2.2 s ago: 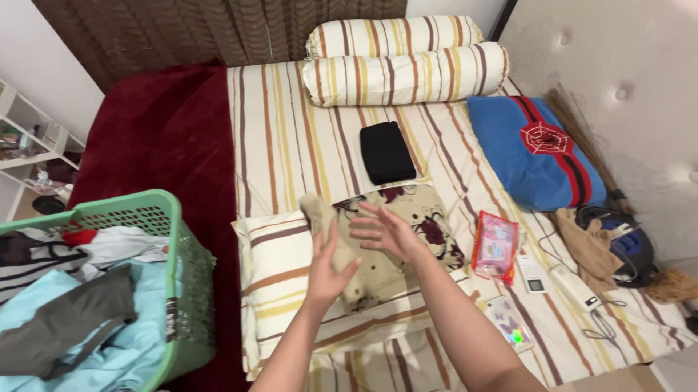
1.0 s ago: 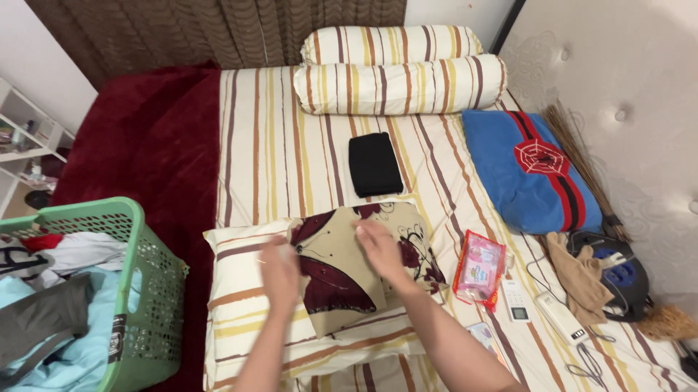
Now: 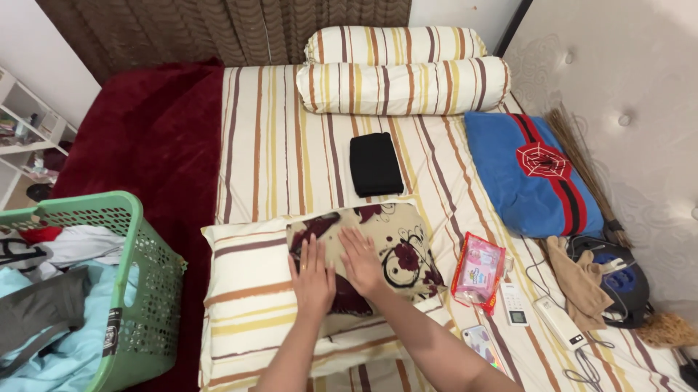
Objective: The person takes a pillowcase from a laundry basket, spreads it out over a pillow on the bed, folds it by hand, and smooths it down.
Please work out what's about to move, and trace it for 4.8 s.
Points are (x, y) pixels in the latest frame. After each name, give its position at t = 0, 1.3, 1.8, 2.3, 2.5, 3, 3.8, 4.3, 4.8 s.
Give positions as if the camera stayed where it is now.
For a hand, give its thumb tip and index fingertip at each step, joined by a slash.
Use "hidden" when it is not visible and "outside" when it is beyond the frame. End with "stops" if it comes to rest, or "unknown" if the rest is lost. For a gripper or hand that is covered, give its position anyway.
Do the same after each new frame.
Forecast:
beige and maroon floral pillowcase: (365, 256) (343, 257) (348, 240) (336, 248) (330, 262) (326, 260) (330, 264) stops
left hand: (331, 263)/(322, 241) (297, 269)/(277, 214) (315, 247)/(298, 193) (247, 272)/(223, 218) (251, 296)/(227, 254) (232, 287)/(221, 262) (296, 267)/(283, 244) (297, 271)/(285, 247) (285, 250)/(279, 231)
right hand: (341, 253)/(339, 231) (387, 237)/(387, 225) (411, 277)/(401, 271) (476, 232)/(451, 214) (462, 251)/(444, 239) (440, 249)/(454, 226) (321, 263)/(312, 249) (401, 222)/(400, 212) (306, 230)/(304, 211)

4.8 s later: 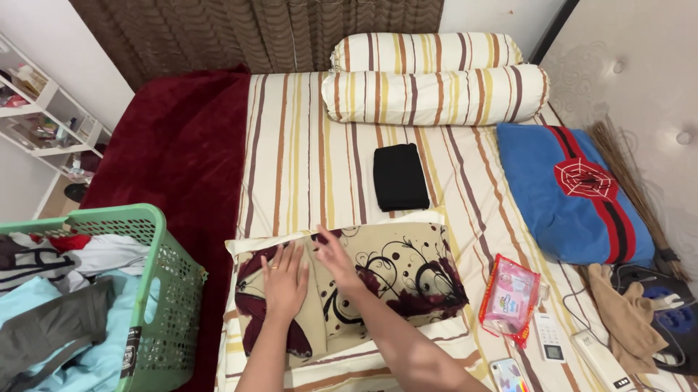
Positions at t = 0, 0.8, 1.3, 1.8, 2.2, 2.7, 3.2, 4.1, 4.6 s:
beige and maroon floral pillowcase: (347, 286) (347, 290) (357, 289) (352, 292) (349, 291) (348, 297) (338, 285) (332, 286) (383, 277)
left hand: (305, 266)/(299, 245) (314, 269)/(307, 249) (315, 272)/(307, 251) (316, 272)/(307, 251) (312, 275)/(303, 254) (315, 289)/(307, 265) (260, 314)/(253, 294) (277, 315)/(256, 265) (356, 289)/(345, 266)
right hand: (327, 247)/(326, 226) (432, 237)/(446, 223) (364, 275)/(361, 253) (422, 256)/(421, 240) (457, 252)/(466, 236) (364, 288)/(354, 272) (393, 262)/(402, 245) (312, 293)/(311, 277) (393, 263)/(390, 254)

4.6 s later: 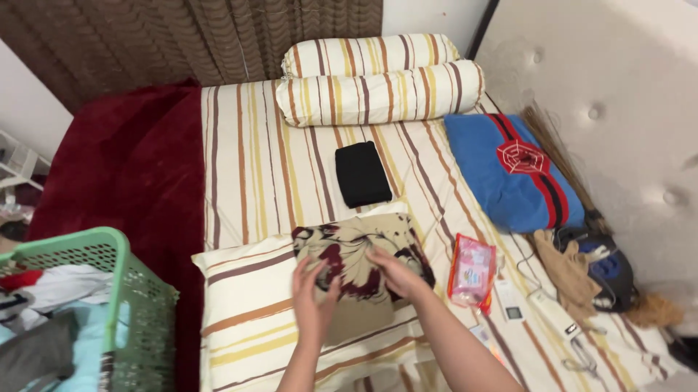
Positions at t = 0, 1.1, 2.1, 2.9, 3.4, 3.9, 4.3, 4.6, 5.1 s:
beige and maroon floral pillowcase: (362, 267) (364, 260) (362, 274) (349, 267) (339, 273) (337, 274) (337, 275) (342, 275) (350, 273)
left hand: (338, 280)/(325, 260) (335, 299)/(327, 283) (334, 284)/(316, 260) (309, 278)/(280, 244) (265, 282)/(245, 266) (267, 255)/(262, 243) (313, 328)/(297, 315) (300, 351)/(304, 339) (300, 357)/(307, 347)
right hand: (370, 254)/(367, 247) (368, 246)/(367, 221) (361, 247)/(355, 234) (352, 281)/(351, 256) (336, 275)/(336, 252) (324, 248)/(325, 227) (334, 298)/(334, 272) (345, 334)/(337, 315) (362, 324)/(351, 321)

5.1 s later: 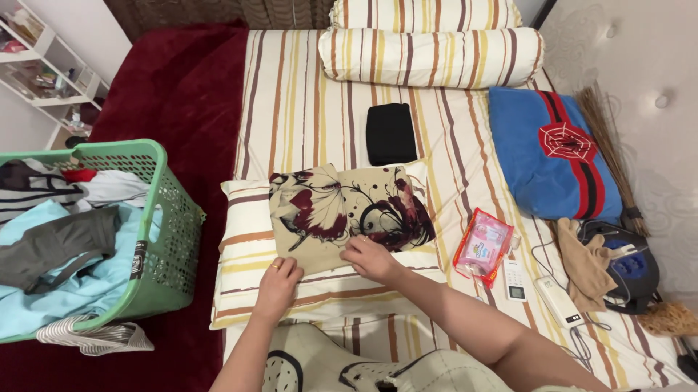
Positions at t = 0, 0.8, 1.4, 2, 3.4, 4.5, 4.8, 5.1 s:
beige and maroon floral pillowcase: (349, 215) (346, 229) (345, 223) (310, 216) (341, 206) (339, 204) (339, 215) (342, 206)
left hand: (292, 280)/(299, 272) (307, 212)/(295, 192) (300, 233)/(289, 208) (289, 205)/(283, 178) (319, 263)/(325, 248) (320, 257)/(319, 252) (317, 278)/(321, 270) (324, 252)/(323, 237)
right hand: (353, 261)/(343, 256) (331, 203)/(329, 187) (341, 208)/(336, 196) (323, 198)/(317, 188) (381, 248)/(381, 241) (387, 245)/(386, 242) (386, 263)/(380, 263) (391, 238)/(386, 233)

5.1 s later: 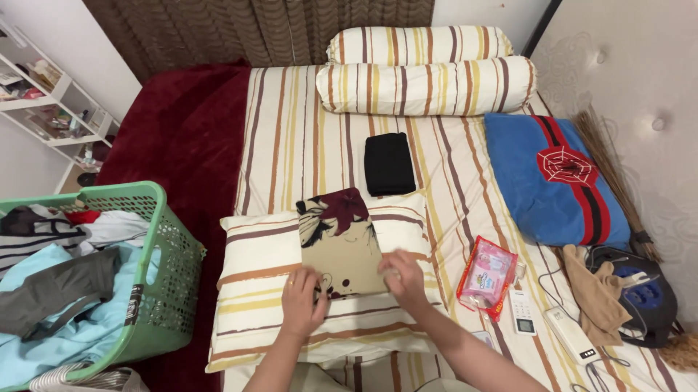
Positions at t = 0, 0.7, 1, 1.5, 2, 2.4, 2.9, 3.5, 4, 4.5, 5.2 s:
beige and maroon floral pillowcase: (340, 244) (348, 256) (346, 262) (342, 270) (335, 224) (323, 141) (325, 185) (330, 173) (330, 172) (328, 167) (330, 164)
left hand: (323, 292)/(321, 276) (343, 283)/(348, 261) (340, 223)/(337, 209) (316, 263)/(305, 254) (314, 228)/(318, 220) (303, 148)/(302, 139) (313, 190)/(306, 180) (319, 183)/(310, 170) (320, 205)/(317, 194) (319, 203)/(312, 188) (283, 210)/(269, 189)
right hand: (390, 276)/(385, 271) (357, 250)/(361, 228) (358, 246)/(361, 226) (357, 253)/(365, 224) (355, 221)/(373, 176) (346, 135)/(342, 115) (344, 185)/(342, 167) (347, 180)/(351, 164) (341, 201)/(340, 196) (338, 197)/(336, 179) (332, 209)/(331, 168)

